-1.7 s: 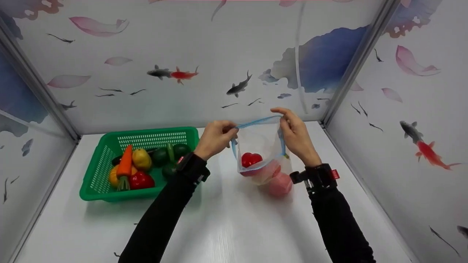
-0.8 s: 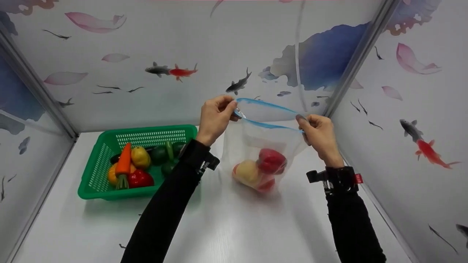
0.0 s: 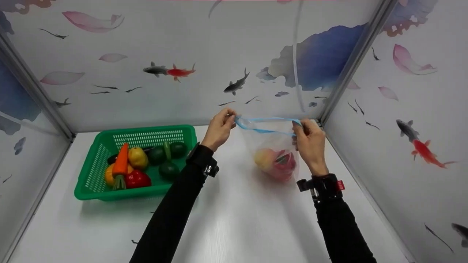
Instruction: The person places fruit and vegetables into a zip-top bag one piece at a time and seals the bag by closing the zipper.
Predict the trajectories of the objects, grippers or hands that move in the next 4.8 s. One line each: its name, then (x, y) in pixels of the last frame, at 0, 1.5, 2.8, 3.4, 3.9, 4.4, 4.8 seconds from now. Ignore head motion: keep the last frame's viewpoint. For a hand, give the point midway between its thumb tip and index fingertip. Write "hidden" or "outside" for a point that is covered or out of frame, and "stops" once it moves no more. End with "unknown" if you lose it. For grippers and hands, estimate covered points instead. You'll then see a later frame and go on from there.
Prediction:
clear zip-top bag with blue zipper: (271, 148) (240, 167) (242, 166) stops
dark green avocado: (169, 171) (169, 171) (171, 173) (170, 168) (176, 154) (194, 151) (222, 156)
left hand: (240, 117) (199, 149) (176, 172) (178, 170) (186, 157) (203, 150) (231, 157)
right hand: (297, 126) (245, 151) (249, 145) stops

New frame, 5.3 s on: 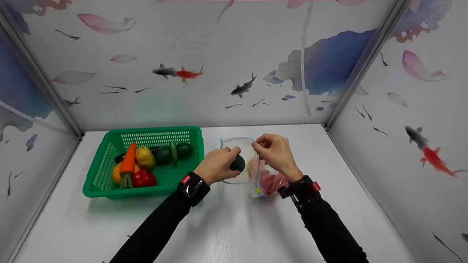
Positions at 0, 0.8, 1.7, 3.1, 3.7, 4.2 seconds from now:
dark green avocado: (235, 164) (245, 175) stops
red bell pepper: (143, 179) (143, 179) (143, 179) (151, 180) (157, 173) (173, 163)
left hand: (243, 165) (241, 168) (205, 165) (159, 180) (166, 171) (182, 160)

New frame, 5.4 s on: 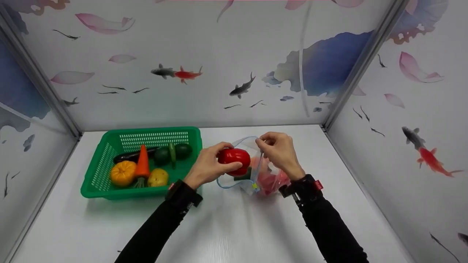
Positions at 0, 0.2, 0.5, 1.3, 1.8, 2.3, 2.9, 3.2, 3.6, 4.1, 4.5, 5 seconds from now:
red bell pepper: (235, 161) (241, 160) (245, 163) (253, 159) (250, 169) (246, 180) stops
left hand: (242, 156) (246, 157) (251, 160) (257, 160) (256, 162) (245, 165) (228, 156) (210, 153) (184, 154) (157, 160) (155, 164) (157, 167)

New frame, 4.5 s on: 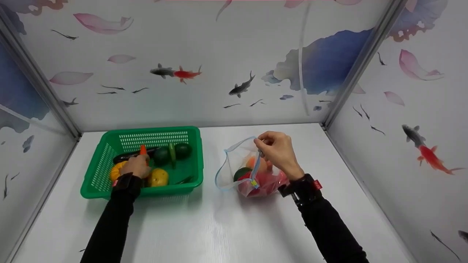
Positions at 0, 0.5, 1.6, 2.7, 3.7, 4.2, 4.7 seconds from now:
orange carrot with green top: (143, 159) (143, 159) (153, 145) (213, 170) (246, 160) (248, 157) (249, 157)
left hand: (155, 164) (157, 167) (156, 149) (207, 170) (245, 168) (248, 167) (251, 167)

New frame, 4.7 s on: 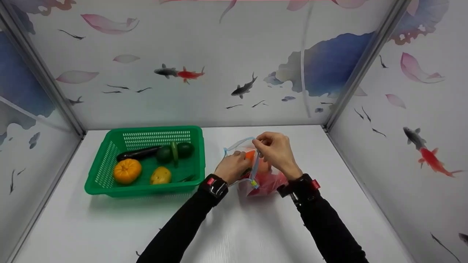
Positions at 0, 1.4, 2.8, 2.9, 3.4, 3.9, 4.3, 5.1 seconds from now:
yellow potato: (161, 176) (161, 176) (161, 176) (161, 176) (162, 175) (162, 172) (167, 165) (191, 152)
left hand: (252, 167) (248, 168) (176, 164) (174, 168) (171, 174) (170, 171) (175, 164) (196, 152)

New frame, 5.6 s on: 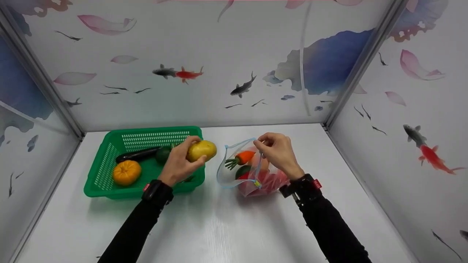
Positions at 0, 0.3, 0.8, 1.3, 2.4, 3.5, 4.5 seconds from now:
yellow potato: (202, 151) (217, 154) (241, 164) (248, 165) (264, 168) stops
left hand: (208, 150) (224, 154) (248, 165) (252, 164) (258, 170) (198, 151) (150, 155)

